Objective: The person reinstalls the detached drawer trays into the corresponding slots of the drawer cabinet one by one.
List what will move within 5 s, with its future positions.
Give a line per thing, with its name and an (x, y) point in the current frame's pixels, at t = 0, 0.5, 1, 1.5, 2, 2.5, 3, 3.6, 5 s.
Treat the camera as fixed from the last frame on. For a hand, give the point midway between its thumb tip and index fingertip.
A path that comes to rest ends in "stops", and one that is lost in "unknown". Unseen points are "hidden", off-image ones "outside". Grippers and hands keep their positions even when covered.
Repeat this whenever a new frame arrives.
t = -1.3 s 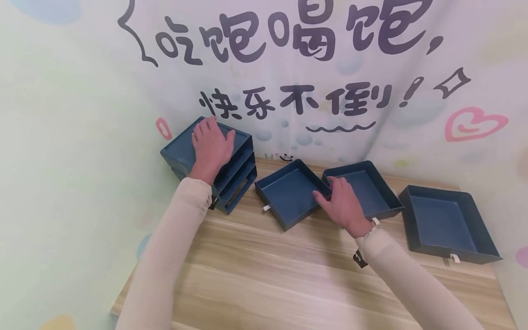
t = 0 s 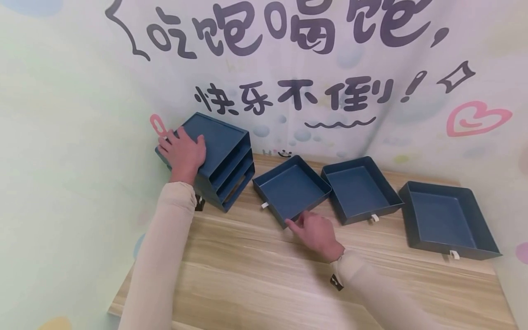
right hand: (293, 225) (288, 227) (286, 226) (287, 222) (286, 220) (286, 220) (288, 222) (294, 223) (307, 218)

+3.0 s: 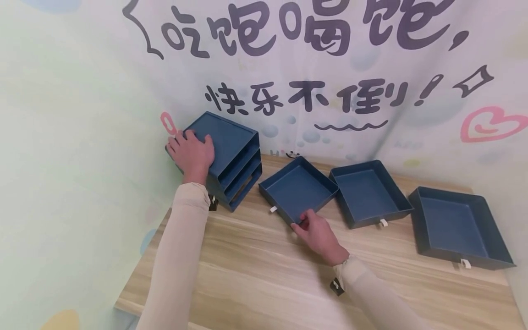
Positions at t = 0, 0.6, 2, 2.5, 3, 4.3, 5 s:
right hand: (295, 223) (302, 225) (315, 221) (320, 217) (325, 214) (294, 227) (303, 230)

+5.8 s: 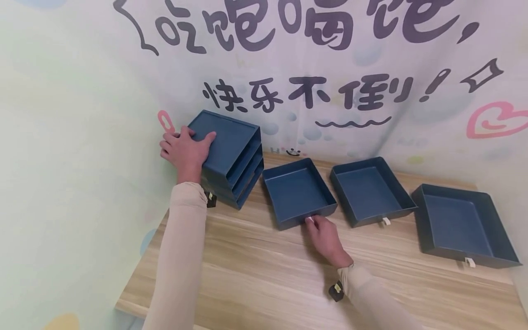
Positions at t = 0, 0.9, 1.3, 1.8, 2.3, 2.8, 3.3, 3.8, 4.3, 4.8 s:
dark blue drawer cabinet: (219, 159) (223, 159) (225, 160) (226, 160) (229, 161) (232, 162) (239, 164) (245, 166) stops
blue drawer tray with white tab: (299, 192) (288, 199) (282, 203) (281, 203) (280, 201) (281, 198) (284, 197) (287, 197) (284, 197) (280, 196)
left hand: (201, 133) (204, 134) (206, 134) (208, 135) (211, 136) (213, 138) (220, 141) (226, 143) stops
right hand: (308, 223) (304, 225) (302, 227) (303, 224) (303, 218) (304, 208) (309, 203) (309, 202) (305, 200) (295, 198)

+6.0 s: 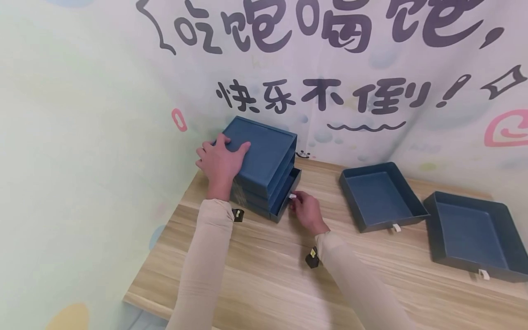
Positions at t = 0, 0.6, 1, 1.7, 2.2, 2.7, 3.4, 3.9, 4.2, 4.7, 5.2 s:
right hand: (292, 195) (286, 193) (283, 192) (291, 193) (352, 192) (398, 210) (401, 225) (393, 226) stops

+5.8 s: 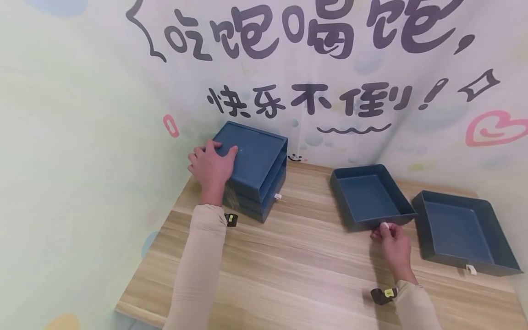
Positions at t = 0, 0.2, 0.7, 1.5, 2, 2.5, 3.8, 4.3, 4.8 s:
blue drawer tray with white tab: (372, 197) (371, 197) (372, 194) (368, 191) (360, 190) (345, 192) (325, 194) (321, 196) (318, 198)
right hand: (382, 224) (381, 224) (384, 222) (383, 221) (377, 220) (365, 221) (349, 218) (345, 219) (343, 220)

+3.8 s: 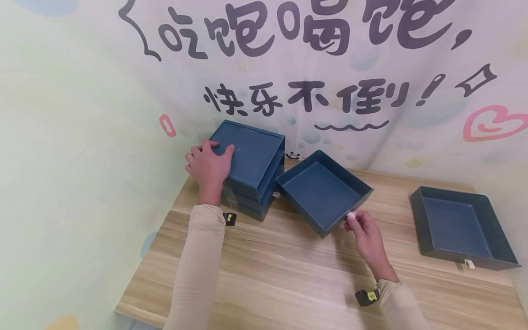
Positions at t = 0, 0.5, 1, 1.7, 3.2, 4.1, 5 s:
blue drawer tray with white tab: (323, 192) (319, 194) (316, 196) (315, 196) (307, 199) (302, 198) (295, 194)
right hand: (348, 216) (343, 217) (341, 218) (341, 218) (336, 218) (332, 212) (325, 207)

